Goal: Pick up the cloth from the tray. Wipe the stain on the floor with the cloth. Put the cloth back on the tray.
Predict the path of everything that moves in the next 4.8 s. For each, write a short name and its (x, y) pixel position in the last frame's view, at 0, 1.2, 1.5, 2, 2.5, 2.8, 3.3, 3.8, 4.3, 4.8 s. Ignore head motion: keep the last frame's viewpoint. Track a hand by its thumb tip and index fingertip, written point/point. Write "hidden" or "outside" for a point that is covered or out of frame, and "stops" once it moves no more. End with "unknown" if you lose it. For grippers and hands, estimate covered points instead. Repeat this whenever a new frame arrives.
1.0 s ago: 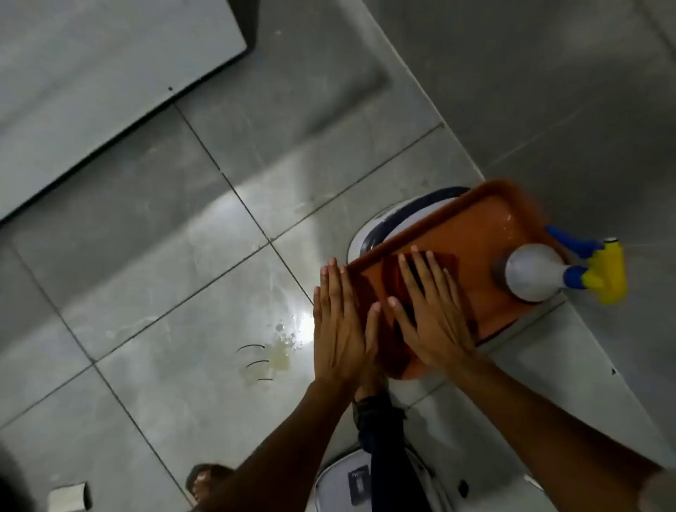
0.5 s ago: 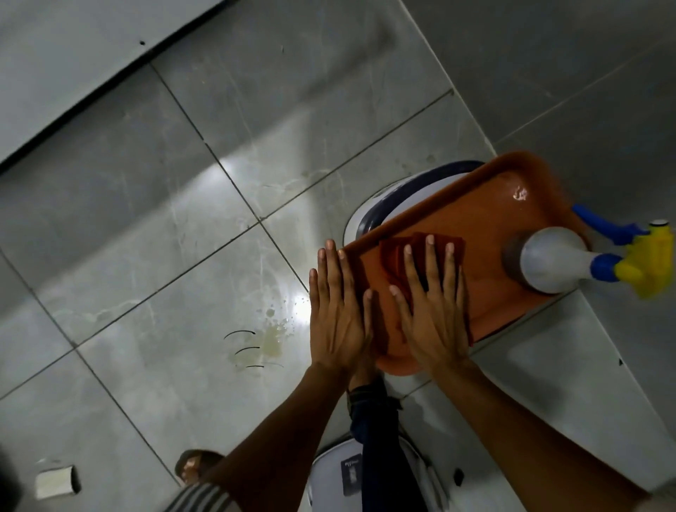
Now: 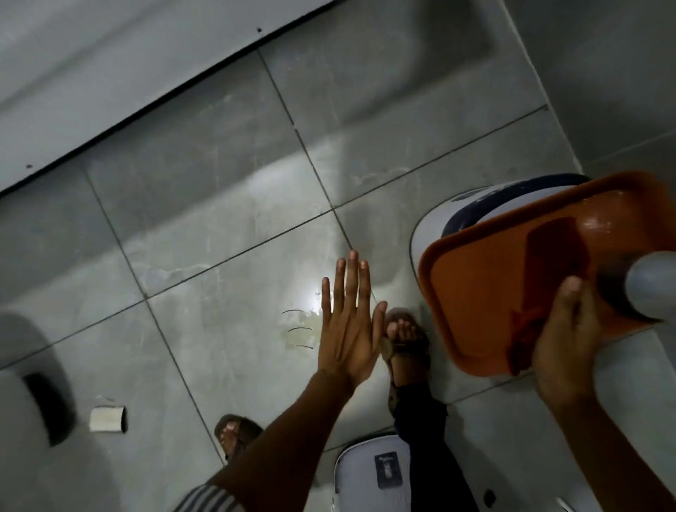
red cloth: (549, 285) (293, 345) (317, 332) (330, 330) (343, 350) (299, 320) (319, 311) (301, 328) (326, 325) (493, 282)
left hand: (379, 302)/(359, 262) (254, 338)/(240, 319) (254, 338)/(239, 320) (253, 338)/(238, 320) (252, 338)/(238, 319) (253, 338)/(239, 319) (253, 337)/(238, 319) (254, 337)/(238, 318) (269, 338)/(251, 313) (439, 289)/(414, 251)
right hand: (570, 272)/(555, 253) (283, 357)/(281, 332) (304, 336)/(308, 310) (319, 334)/(322, 309) (329, 356)/(333, 329) (286, 323)/(289, 298) (306, 314)/(314, 289) (298, 331)/(289, 316) (330, 316)/(334, 295) (510, 293)/(505, 260)

